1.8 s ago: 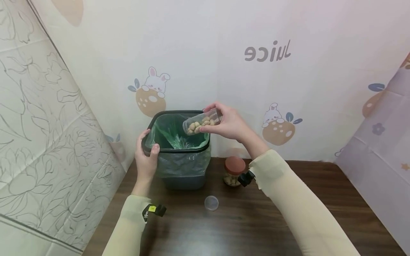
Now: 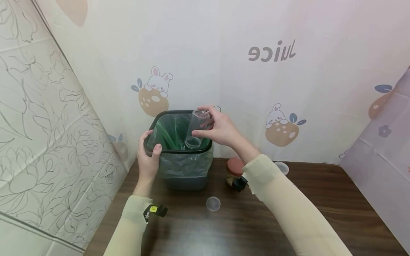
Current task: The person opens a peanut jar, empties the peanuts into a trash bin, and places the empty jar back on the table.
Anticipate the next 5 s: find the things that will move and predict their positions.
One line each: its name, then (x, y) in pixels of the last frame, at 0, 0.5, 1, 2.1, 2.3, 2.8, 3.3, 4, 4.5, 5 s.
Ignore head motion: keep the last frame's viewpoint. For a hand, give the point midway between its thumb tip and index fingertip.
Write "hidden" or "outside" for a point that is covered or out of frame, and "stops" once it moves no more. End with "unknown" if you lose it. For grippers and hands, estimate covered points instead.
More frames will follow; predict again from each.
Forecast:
clear open plastic jar: (197, 129) (196, 131) (197, 127) (228, 134) (240, 145) (251, 155) (263, 157) (307, 150) (311, 165) (315, 173)
right hand: (201, 122) (201, 124) (202, 122) (242, 133) (253, 145) (267, 163) (273, 157) (314, 150) (320, 166) (324, 173)

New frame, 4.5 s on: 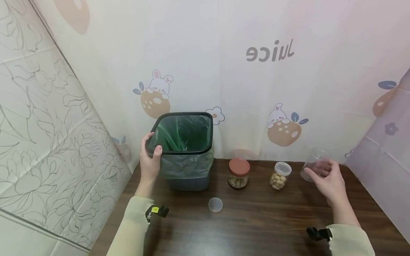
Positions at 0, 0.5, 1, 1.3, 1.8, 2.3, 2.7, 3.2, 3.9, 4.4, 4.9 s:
clear open plastic jar: (315, 165) (319, 173) (320, 177) stops
right hand: (323, 166) (328, 172) (329, 176) (328, 179) (327, 179) (327, 178) (332, 171) (314, 160) (293, 171) (289, 176) (287, 177)

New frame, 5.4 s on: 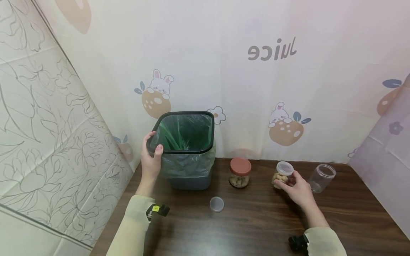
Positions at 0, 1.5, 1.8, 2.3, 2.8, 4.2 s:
peanut jar with translucent lid: (282, 175) (287, 169) (283, 168) (273, 179) (260, 193) (252, 205)
left hand: (163, 139) (163, 139) (162, 138) (164, 142) (218, 177) (246, 204)
right hand: (288, 178) (293, 172) (289, 174) (278, 183) (265, 198) (255, 208)

